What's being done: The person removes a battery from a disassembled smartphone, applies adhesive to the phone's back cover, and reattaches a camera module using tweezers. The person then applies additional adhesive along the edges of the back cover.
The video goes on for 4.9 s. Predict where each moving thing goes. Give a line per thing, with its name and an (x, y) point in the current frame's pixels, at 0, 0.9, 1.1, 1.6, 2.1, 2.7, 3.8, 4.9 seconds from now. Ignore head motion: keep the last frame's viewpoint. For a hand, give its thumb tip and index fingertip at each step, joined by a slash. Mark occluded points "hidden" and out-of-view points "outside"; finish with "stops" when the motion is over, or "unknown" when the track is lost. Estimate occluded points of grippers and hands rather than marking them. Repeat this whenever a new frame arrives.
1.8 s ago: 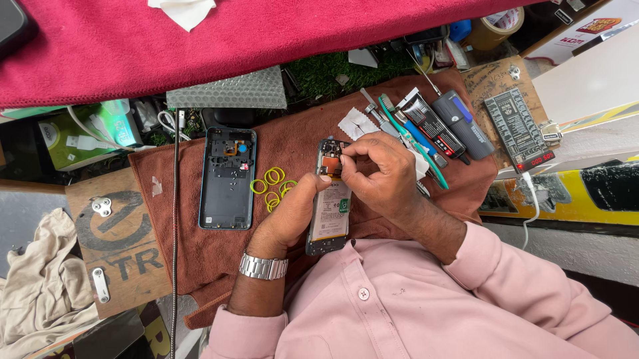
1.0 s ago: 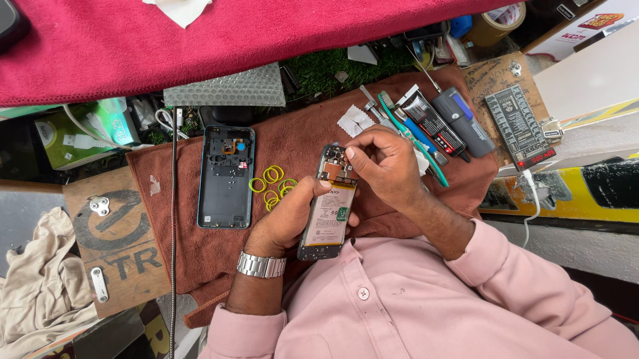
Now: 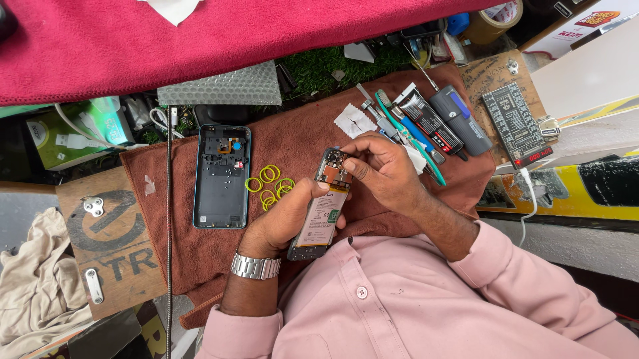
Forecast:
left hand: (321, 183)/(348, 200) (322, 184)/(343, 199) (321, 184)/(345, 197) (312, 177)/(334, 154) (319, 174)/(336, 158) (319, 173)/(333, 159) (321, 177)/(331, 153) (316, 171)/(333, 155)
right hand: (349, 166)/(343, 152) (347, 163)/(344, 148) (350, 156)/(344, 149) (347, 149)/(337, 144) (339, 157)/(336, 147) (344, 155)/(336, 149) (338, 156)/(338, 150) (346, 151)/(342, 141)

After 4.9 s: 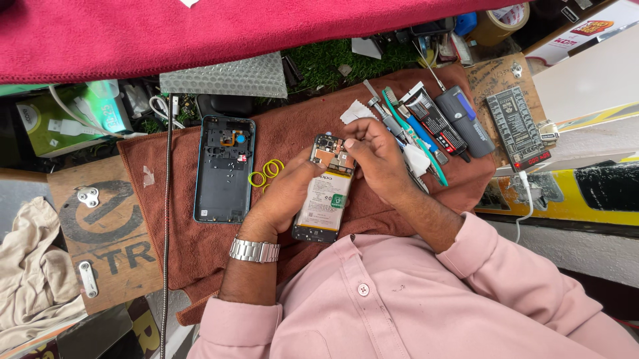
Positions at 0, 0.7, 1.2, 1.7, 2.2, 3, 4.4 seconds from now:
smartphone chassis: (324, 188) (314, 166) (318, 169) (319, 169) (323, 172) (319, 172) (310, 159)
white phone battery with yellow edges: (323, 201) (317, 176) (321, 179) (322, 179) (324, 183) (323, 184) (397, 131)
left hand: (322, 164)/(338, 149) (266, 129)/(322, 129) (297, 138)/(334, 145) (298, 138)/(336, 145) (304, 141)/(340, 154) (300, 140)/(338, 154) (295, 156)/(324, 126)
right hand: (351, 145)/(347, 135) (328, 184)/(334, 145) (342, 176)/(333, 162) (340, 172)/(337, 141) (341, 182)/(340, 127) (348, 180)/(341, 158) (406, 129)/(416, 117)

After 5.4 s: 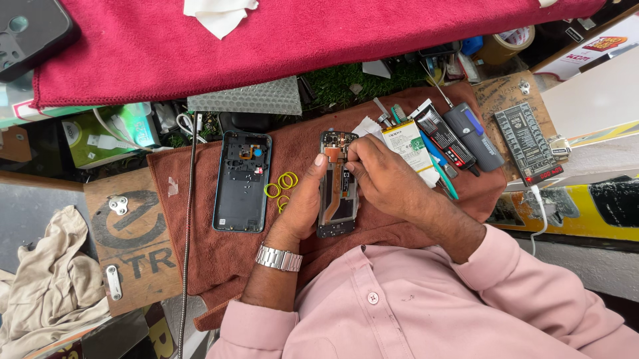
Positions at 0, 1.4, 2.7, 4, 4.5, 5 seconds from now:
smartphone chassis: (337, 183) (324, 164) (380, 198) (387, 237) (369, 192) (364, 191)
black and red glue tube: (442, 135) (442, 135) (442, 135) (408, 165) (395, 168) (389, 167)
mint green phone display panel: hidden (326, 203) (332, 157) stops
small black glue cap: (474, 171) (474, 171) (474, 171) (446, 187) (422, 175) (418, 172)
left hand: (319, 155)/(353, 163) (272, 149)/(321, 136) (353, 170)/(350, 150) (382, 179)/(389, 168) (336, 149)/(345, 142) (330, 149)/(339, 145)
right hand: (351, 165)/(354, 158) (336, 216)/(358, 162) (445, 214)/(375, 199) (424, 192)/(420, 165) (429, 166)/(421, 192) (421, 178)/(422, 163)

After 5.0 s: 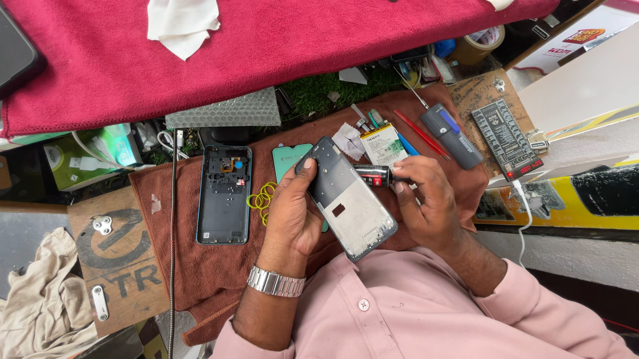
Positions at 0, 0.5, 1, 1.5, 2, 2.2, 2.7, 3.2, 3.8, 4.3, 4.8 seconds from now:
smartphone chassis: (345, 199) (343, 197) (389, 242) (411, 245) (417, 310) (413, 309) (399, 292) (402, 299) (406, 308) (418, 310) (417, 311)
black and red glue tube: (367, 176) (367, 173) (441, 156) (535, 134) (513, 277) (496, 277) (463, 258) (442, 190) (416, 204) (430, 213) (429, 211)
small black glue cap: (396, 178) (434, 154) stops
left hand: (310, 161)/(319, 155) (305, 159)/(313, 154) (370, 185)/(376, 172) (376, 214)/(367, 206) (389, 313)/(395, 237) (388, 311)/(385, 235) (373, 292)/(367, 225) (372, 279)/(370, 237) (392, 229)/(389, 203) (373, 216)/(366, 221) (397, 239)/(389, 215)
right hand: (400, 185)/(400, 170) (427, 153)/(433, 148) (418, 218)/(383, 185) (541, 151)/(512, 141) (497, 298)/(469, 238) (470, 295)/(444, 234) (424, 271)/(399, 230) (480, 175)/(423, 181) (441, 189)/(393, 199) (454, 205)/(395, 205) (457, 205)/(398, 204)

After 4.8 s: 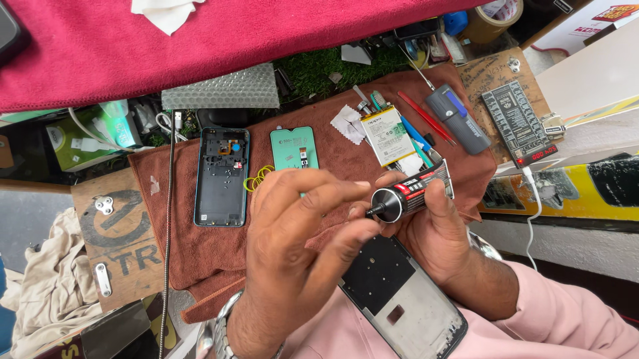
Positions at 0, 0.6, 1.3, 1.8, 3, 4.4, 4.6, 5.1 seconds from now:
smartphone chassis: (399, 295) (401, 295) (400, 296) (399, 295) (395, 284) (385, 288) (386, 287) (179, 302)
black and red glue tube: (411, 192) (418, 192) (417, 193) (422, 192) (478, 178) (452, 253) (458, 246) (579, 170)
left hand: (367, 218)/(359, 194) (348, 202)/(349, 212) (359, 233)/(352, 234) (329, 203)/(322, 219) (364, 265)/(348, 194) (363, 282)/(337, 258) (364, 283)/(337, 256) (119, 287)/(122, 226)
right hand: (443, 187)/(385, 187) (447, 189)/(386, 186) (429, 190)/(378, 196) (435, 191)/(382, 195) (497, 210)/(434, 173) (437, 279)/(418, 224) (460, 275)/(430, 218) (569, 169)/(563, 144)

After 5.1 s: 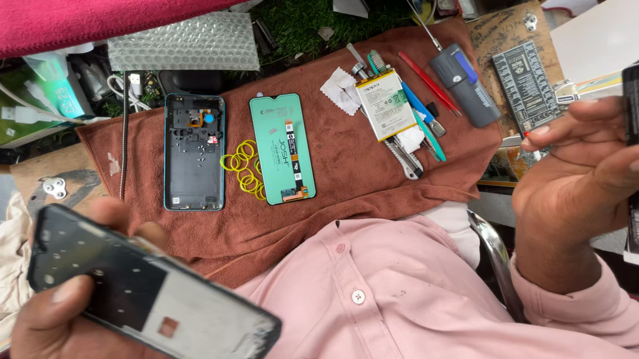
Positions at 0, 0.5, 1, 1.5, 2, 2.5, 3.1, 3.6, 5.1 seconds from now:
smartphone chassis: (152, 294) (156, 284) (240, 275) (240, 270) (206, 267) (267, 255) (261, 259) (233, 232) (302, 234)
black and red glue tube: (631, 150) (381, 160) (324, 163) (324, 163) (324, 163) (324, 163) (349, 150) (517, 86) hidden
mint green phone display panel: (283, 149) (283, 149) (283, 149) (282, 157) (367, 82) (265, 155) stops
left hand: (73, 283)/(80, 209) (95, 249)/(110, 198) (247, 231)/(255, 212) (243, 228)/(253, 210) (193, 220)/(204, 196) (252, 216)/(252, 193) (210, 207)/(244, 190) (173, 190)/(217, 161) (266, 198)/(261, 181)
right hand: (599, 145)/(592, 115) (369, 153)/(366, 123) (356, 135)/(332, 99) (303, 138)/(311, 114) (417, 43)/(423, 30) (311, 126)/(305, 101) (362, 150)/(363, 137) (555, 61)/(516, 84) unknown

